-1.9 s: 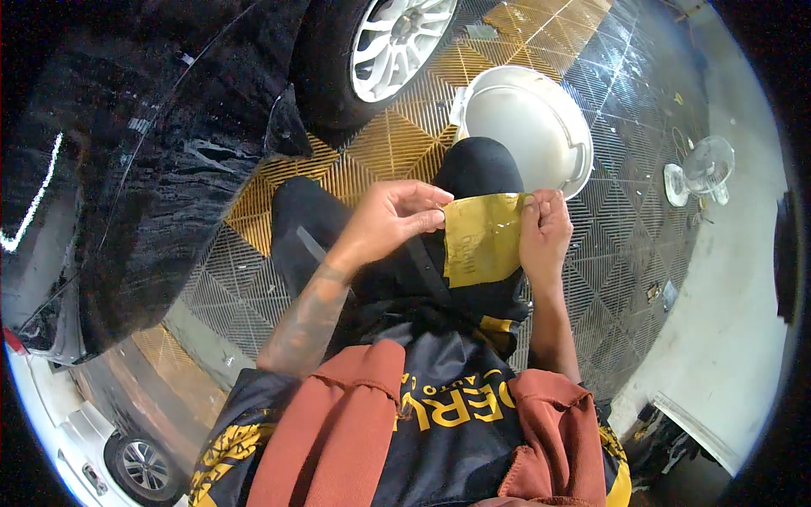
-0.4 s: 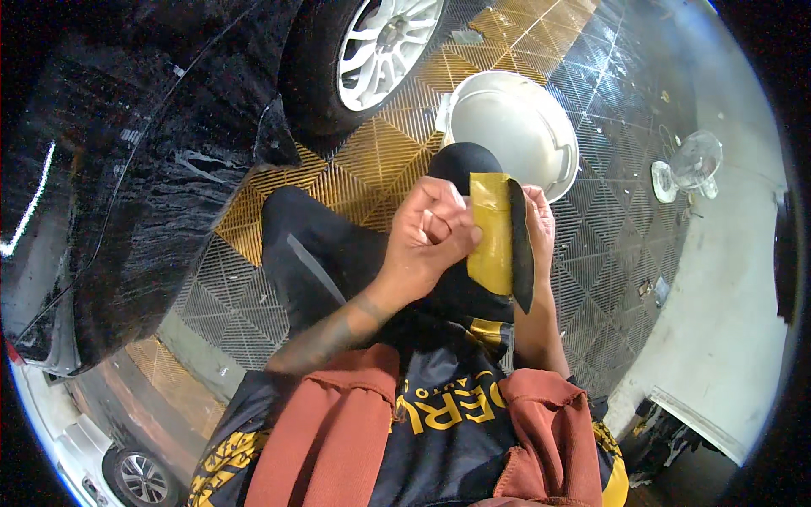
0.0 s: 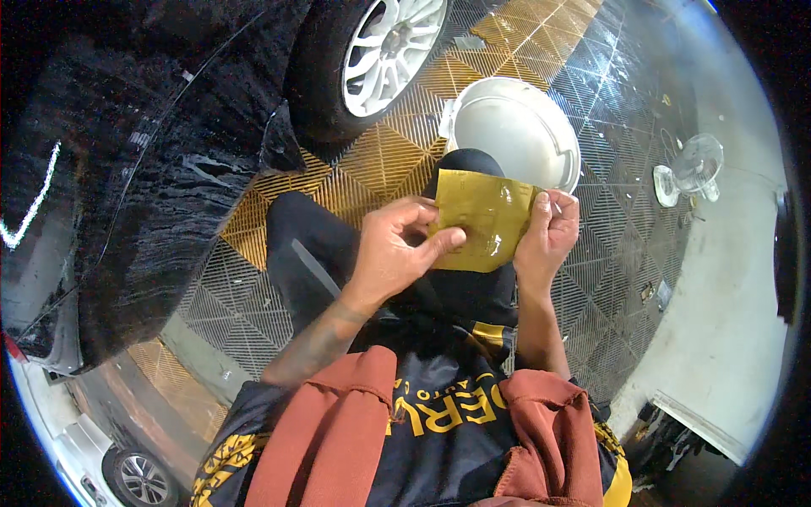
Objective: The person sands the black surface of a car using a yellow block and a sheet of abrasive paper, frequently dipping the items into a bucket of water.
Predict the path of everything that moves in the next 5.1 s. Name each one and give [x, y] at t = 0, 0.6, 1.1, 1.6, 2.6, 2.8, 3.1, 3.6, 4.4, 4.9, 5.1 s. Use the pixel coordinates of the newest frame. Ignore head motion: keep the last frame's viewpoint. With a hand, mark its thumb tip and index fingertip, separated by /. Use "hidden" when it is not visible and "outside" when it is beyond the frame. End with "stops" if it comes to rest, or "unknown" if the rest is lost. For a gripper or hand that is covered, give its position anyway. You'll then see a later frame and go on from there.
yellow-backed abrasive paper sheet: [482, 221] [484, 221] [464, 220] [449, 231] [462, 188] [466, 187] [465, 202] [475, 200] [470, 212] [468, 158] [515, 127]
left hand: [456, 234]/[447, 226] [458, 215]/[430, 181] [432, 182]/[420, 170] [430, 166]/[433, 148] [440, 161]/[438, 135] [439, 153]/[434, 133] [432, 145]/[424, 137] [448, 173]/[433, 151] [434, 159]/[423, 133] [447, 122]/[439, 92] [402, 92]/[376, 29]
right hand: [543, 196]/[543, 195] [549, 207]/[552, 207] [529, 194]/[533, 184] [481, 196]/[482, 203] [502, 190]/[500, 163] [502, 191]/[496, 159] [504, 192]/[494, 168] [511, 185]/[520, 157] [524, 176]/[540, 168] [464, 213]/[463, 138] [525, 162]/[514, 121]

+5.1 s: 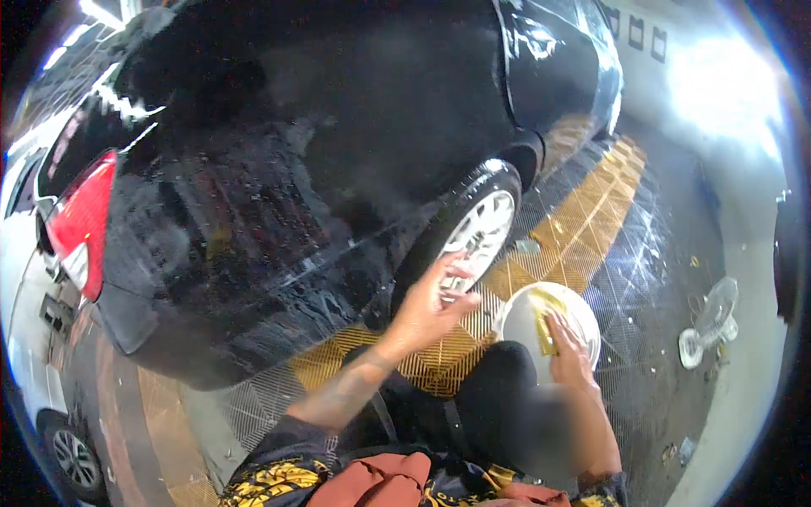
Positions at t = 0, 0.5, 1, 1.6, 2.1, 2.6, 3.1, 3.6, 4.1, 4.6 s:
yellow-backed abrasive paper sheet: [546, 323] [518, 226] [469, 115] [420, 115] [482, 74] [438, 96] [452, 54] [467, 46] [426, 102] [481, 66]
left hand: [473, 297]/[465, 253] outside [172, 18]/[157, 10] [163, 14]/[151, 16] [158, 15]/[150, 19] [155, 16]/[145, 19] [158, 14]/[143, 17] stops
right hand: [550, 350]/[546, 318] [527, 365]/[529, 366] [444, 146]/[450, 119] [395, 120]/[421, 83] [436, 75]/[465, 60] [418, 90]/[448, 64] [407, 60]/[444, 36] [420, 47]/[455, 34] [400, 101]/[430, 66] [451, 68]/[478, 55]

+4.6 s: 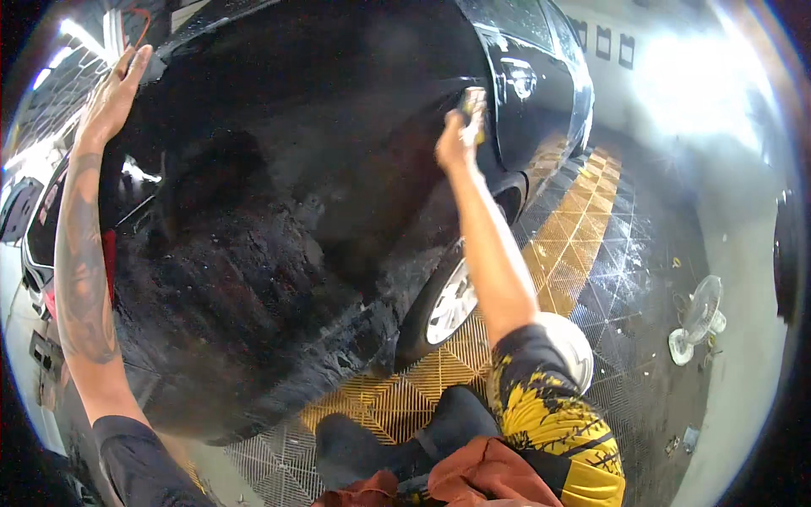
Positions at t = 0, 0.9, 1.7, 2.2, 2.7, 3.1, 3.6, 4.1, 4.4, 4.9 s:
yellow-backed abrasive paper sheet: [471, 115] [484, 137] [484, 138] [479, 89] [425, 147] [445, 185] [483, 170] [458, 207] [445, 210] [474, 179]
right hand: [444, 119]/[468, 103] [477, 150]/[475, 139] [477, 146]/[473, 129] [448, 105]/[465, 92] [414, 139]/[439, 108] [428, 180]/[449, 152] [459, 184]/[465, 171] [445, 197]/[471, 177] [437, 199]/[461, 171] [456, 185]/[474, 161]

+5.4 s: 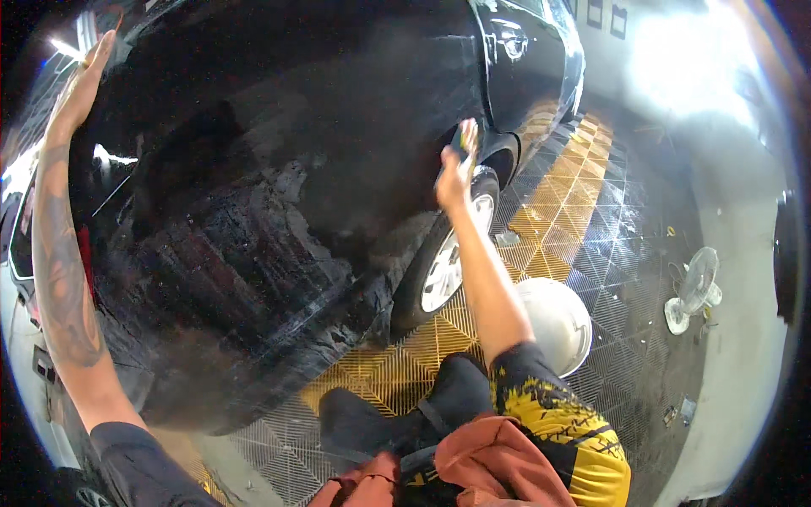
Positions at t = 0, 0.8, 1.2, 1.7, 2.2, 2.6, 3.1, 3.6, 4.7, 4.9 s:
yellow-backed abrasive paper sheet: [464, 143] [440, 176] [445, 172] [480, 154] [423, 190] [420, 178] [448, 112] [424, 108] [363, 119] [391, 62]
left hand: [109, 38]/[104, 32] [107, 41]/[103, 34] [98, 54]/[100, 34] [100, 63]/[100, 41] [101, 46]/[101, 31] [104, 47]/[102, 33] [111, 36]/[107, 32] [115, 39]/[112, 30] [120, 37]/[121, 24] [116, 43]/[122, 20]
right hand: [446, 151]/[467, 125] [434, 161]/[460, 129] [436, 176]/[463, 143] [458, 157]/[475, 143] [418, 173]/[446, 144] [401, 165]/[433, 131] [412, 119]/[445, 92] [396, 108]/[422, 77] [341, 108]/[360, 66] [356, 91]/[379, 50]

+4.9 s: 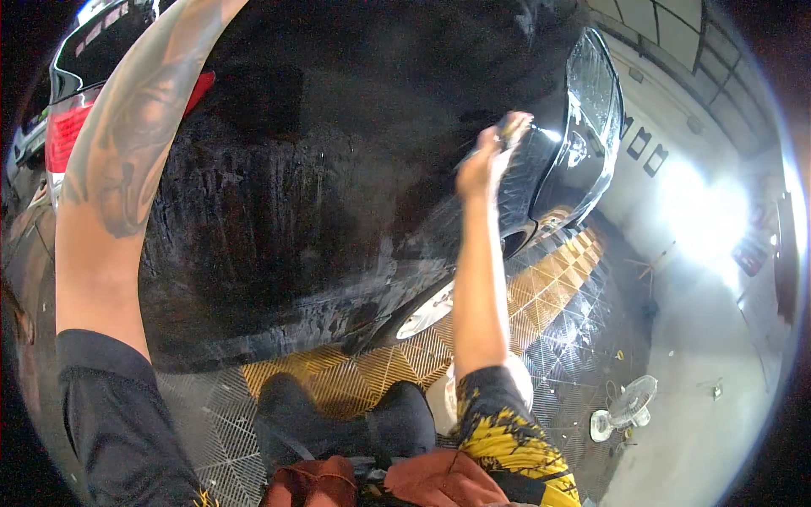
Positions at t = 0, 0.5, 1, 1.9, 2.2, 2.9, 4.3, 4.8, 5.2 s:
yellow-backed abrasive paper sheet: [509, 132] [475, 161] [494, 156] [525, 138] [513, 140] [523, 139] [448, 151] [488, 127] [506, 126]
right hand: [474, 137]/[504, 117] [464, 145]/[499, 128] [464, 156]/[500, 132] [483, 129]/[499, 121] [470, 131]/[502, 117] [488, 135]/[513, 127] [428, 145]/[468, 115] [443, 131]/[483, 105] [460, 119]/[503, 105]

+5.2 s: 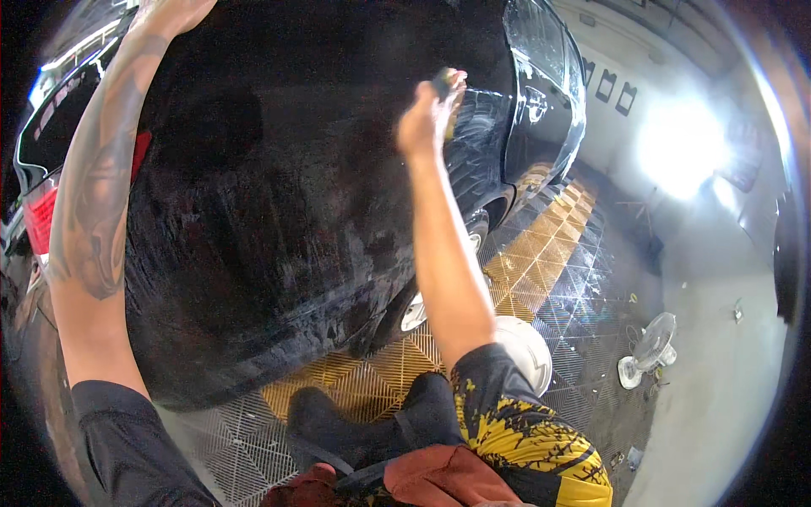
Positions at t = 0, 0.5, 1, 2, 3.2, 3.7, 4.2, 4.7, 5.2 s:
yellow-backed abrasive paper sheet: [447, 98] [396, 152] [471, 121] [472, 170] [480, 401] [494, 220] [451, 155] [452, 169] [457, 148]
right hand: [399, 103]/[441, 78] [390, 138]/[430, 106] [435, 113]/[467, 98] [448, 167]/[474, 146] [475, 397]/[475, 399] [497, 218]/[488, 216] [439, 148]/[455, 160] [430, 166]/[455, 170] [428, 152]/[461, 144]

